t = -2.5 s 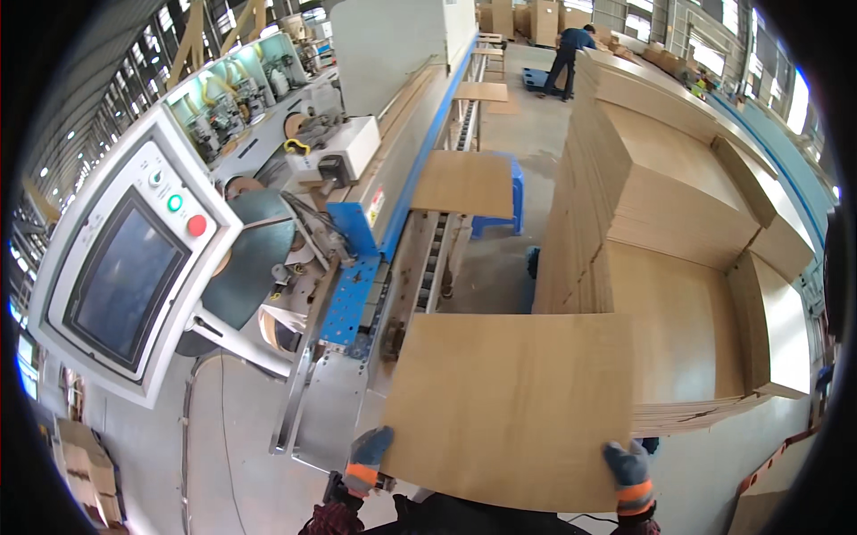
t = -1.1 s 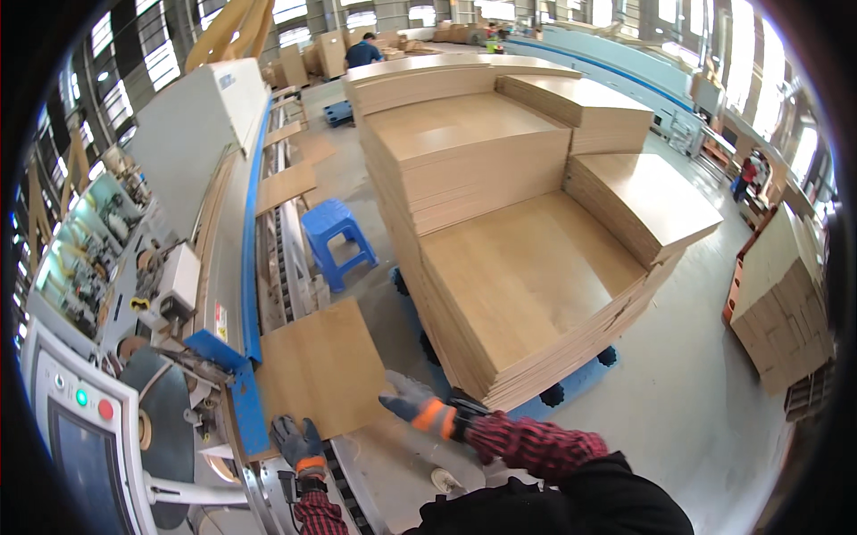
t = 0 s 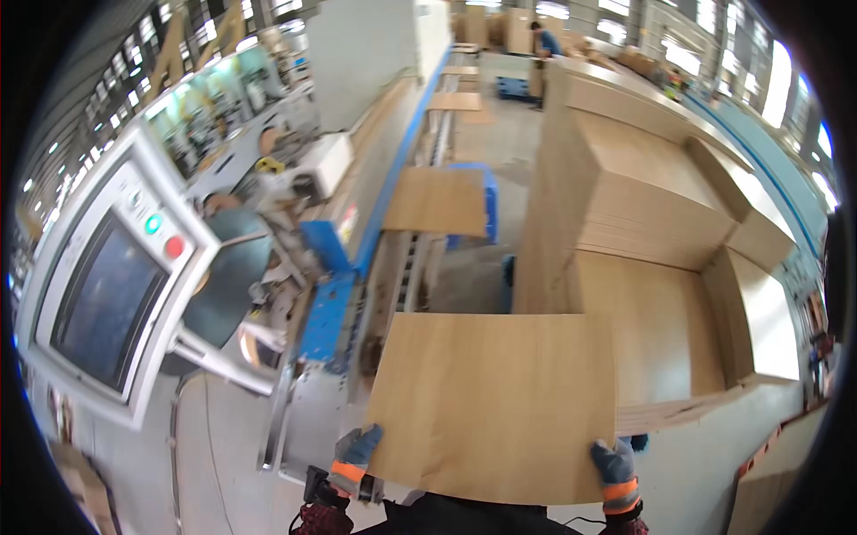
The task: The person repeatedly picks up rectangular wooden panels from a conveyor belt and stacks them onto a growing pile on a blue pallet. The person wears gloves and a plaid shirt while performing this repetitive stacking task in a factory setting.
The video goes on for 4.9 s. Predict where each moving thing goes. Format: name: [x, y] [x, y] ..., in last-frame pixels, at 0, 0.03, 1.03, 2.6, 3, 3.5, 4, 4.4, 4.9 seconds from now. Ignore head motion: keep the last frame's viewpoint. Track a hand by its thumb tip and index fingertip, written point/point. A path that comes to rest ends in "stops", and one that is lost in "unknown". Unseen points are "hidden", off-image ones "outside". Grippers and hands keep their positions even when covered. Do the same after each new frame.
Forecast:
light wooden panel: [493, 404] [475, 406] [388, 343] [399, 133] stops
light wooden panel: [763, 316] [763, 316] [763, 316] [765, 336] [690, 392] [399, 453] [359, 361] [419, 297] [416, 136]
left hand: [380, 433]/[379, 434] [366, 437]/[364, 441] [370, 401]/[353, 389] [725, 336]/[718, 329] [581, 438]/[589, 424] [336, 480]/[326, 476] [371, 421]/[362, 417] [401, 404]/[391, 394] [399, 403]/[390, 393]
right hand: [599, 444]/[595, 435] [584, 445]/[581, 435] [465, 392]/[462, 394] [780, 403]/[778, 405] [739, 422]/[733, 417] [547, 430]/[539, 427] [482, 376]/[478, 373] [485, 304]/[482, 311] [366, 425]/[353, 391]

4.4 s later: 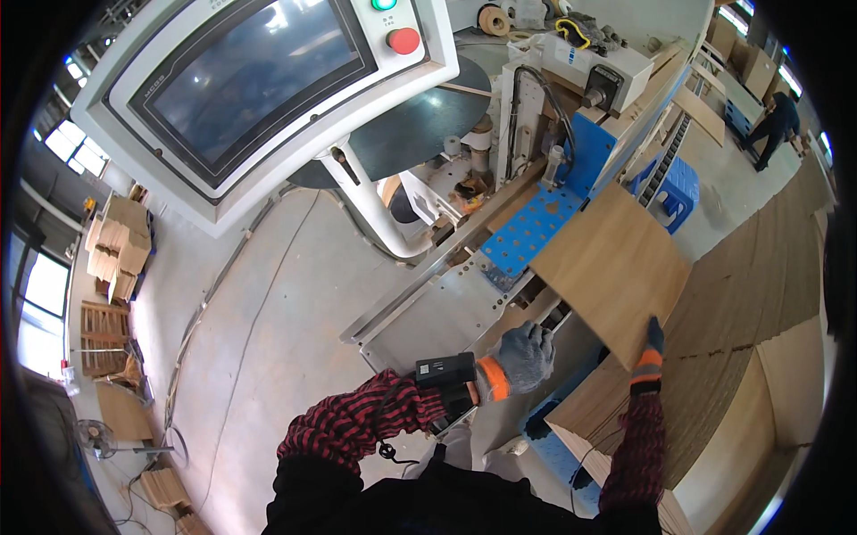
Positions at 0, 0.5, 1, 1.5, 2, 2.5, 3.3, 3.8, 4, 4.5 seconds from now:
left hand: [541, 365]/[538, 348] [533, 357]/[532, 341] [550, 381]/[544, 366] [577, 394]/[567, 385] [606, 384]/[599, 390] [629, 361]/[619, 367] [629, 323]/[610, 320] [614, 316]/[614, 341] [597, 302]/[598, 315] [561, 352]/[545, 346]
right hand: [653, 316]/[641, 318] [522, 384]/[536, 340] [533, 429]/[531, 393] [558, 434]/[553, 404] [538, 451]/[531, 421] [544, 472]/[554, 442] [503, 454]/[534, 439] [509, 455]/[522, 443] [513, 438]/[533, 406] [538, 404]/[551, 387]

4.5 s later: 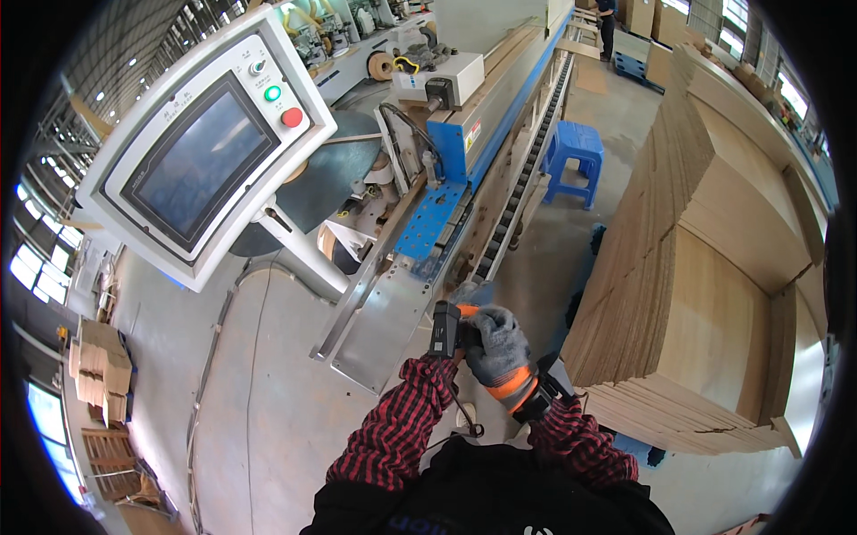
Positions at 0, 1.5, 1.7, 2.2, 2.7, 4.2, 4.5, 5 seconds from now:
light wooden panel: [806, 372] [806, 372] [806, 372] [806, 372] [806, 372] [776, 394] [728, 384] [721, 323]
left hand: [492, 305]/[479, 308] [484, 323]/[473, 319] [488, 308]/[475, 308] [522, 252]/[534, 271] [530, 243]/[545, 253] [699, 392]/[696, 395] [604, 365]/[600, 365] [656, 333]/[643, 337]
right hand: [473, 338]/[474, 318] [444, 346]/[452, 329] [454, 344]/[460, 337] [489, 368]/[488, 355] [499, 368]/[504, 353] [776, 472]/[767, 476] [744, 465]/[744, 461] [760, 396]/[761, 406]

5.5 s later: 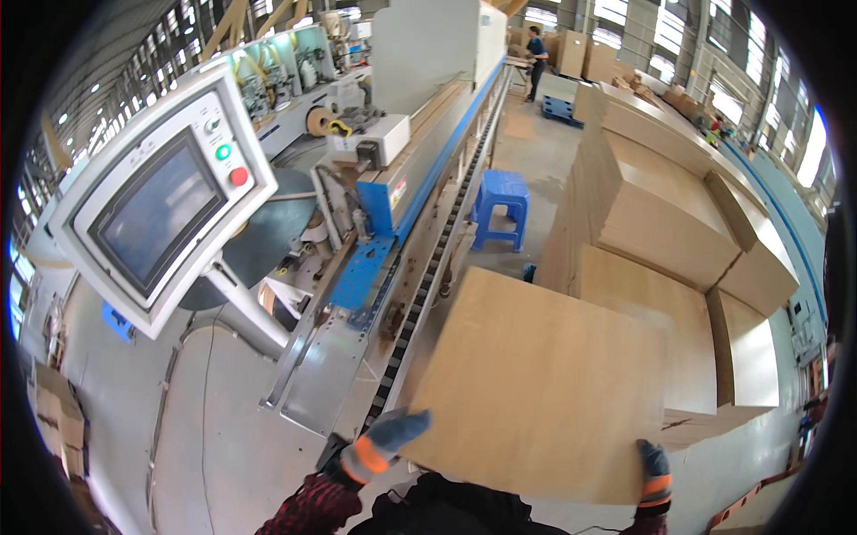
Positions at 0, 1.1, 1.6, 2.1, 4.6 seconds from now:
light wooden panel: [542, 381] [425, 315] [518, 84] stops
light wooden panel: [656, 314] [656, 314] [656, 314] [631, 323] [512, 120]
left hand: [420, 420]/[432, 415] [410, 354]/[390, 330] [458, 312]/[447, 292] [572, 337]/[553, 324] [543, 343]/[545, 346]
right hand: [638, 448]/[639, 437] [486, 342]/[485, 341] [665, 380]/[684, 369] [698, 391]/[702, 408] [684, 404]/[687, 416]

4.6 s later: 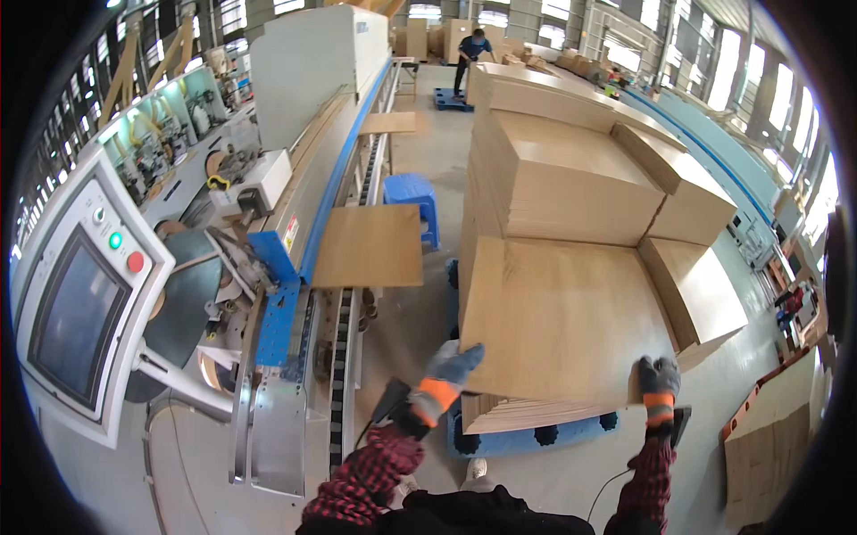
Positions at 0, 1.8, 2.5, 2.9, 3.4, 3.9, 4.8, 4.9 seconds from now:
light wooden panel: [565, 318] [353, 316] [406, 114] stops
light wooden panel: hidden [576, 312] [494, 368] [350, 417] [341, 369] [359, 349] [487, 168] [487, 168]
left hand: [475, 350]/[479, 351] [335, 348]/[316, 334] [363, 415]/[371, 413] [279, 469]/[262, 470] [336, 432]/[318, 414] [332, 414]/[316, 395] [444, 212]/[436, 199] [485, 173]/[472, 164]
right hand: [646, 360]/[653, 368] [652, 327]/[663, 333] [594, 421]/[591, 414] [456, 435]/[454, 433] [414, 416]/[425, 421] [595, 288]/[591, 275] [659, 204]/[656, 221] [652, 193]/[657, 204]

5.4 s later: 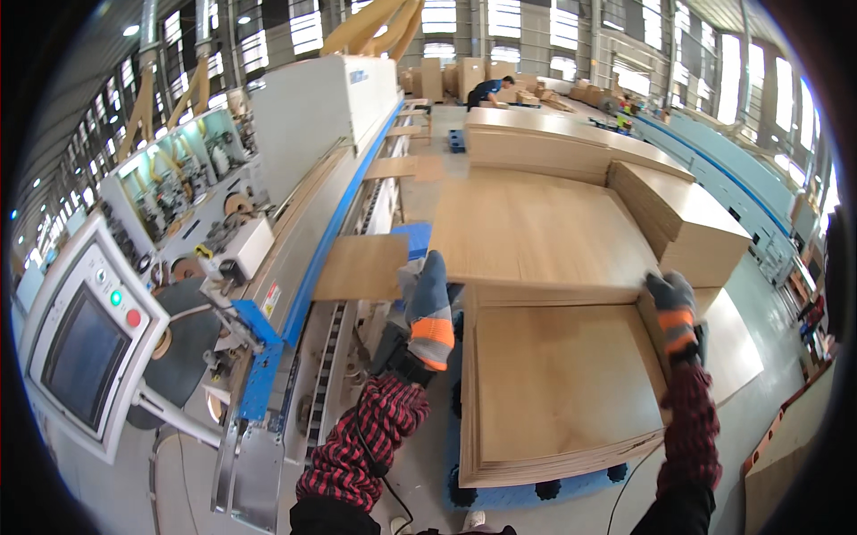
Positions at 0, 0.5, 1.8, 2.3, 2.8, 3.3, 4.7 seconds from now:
light wooden panel: [538, 234] [377, 456] [314, 365] [312, 268] stops
light wooden panel: hidden [534, 220] [554, 210] [536, 209] [517, 206] [445, 347] [329, 387]
left hand: [429, 261]/[427, 258] [308, 507]/[308, 509] [318, 388]/[302, 377] [383, 354]/[368, 341] [415, 205]/[424, 204] [331, 440]/[349, 419] [326, 416]/[308, 401]
right hand: [651, 277]/[661, 287] [562, 453]/[560, 451] [639, 243]/[662, 248] [625, 247]/[644, 257] [608, 239]/[618, 253] [593, 354]/[586, 341] [561, 315]/[578, 297]

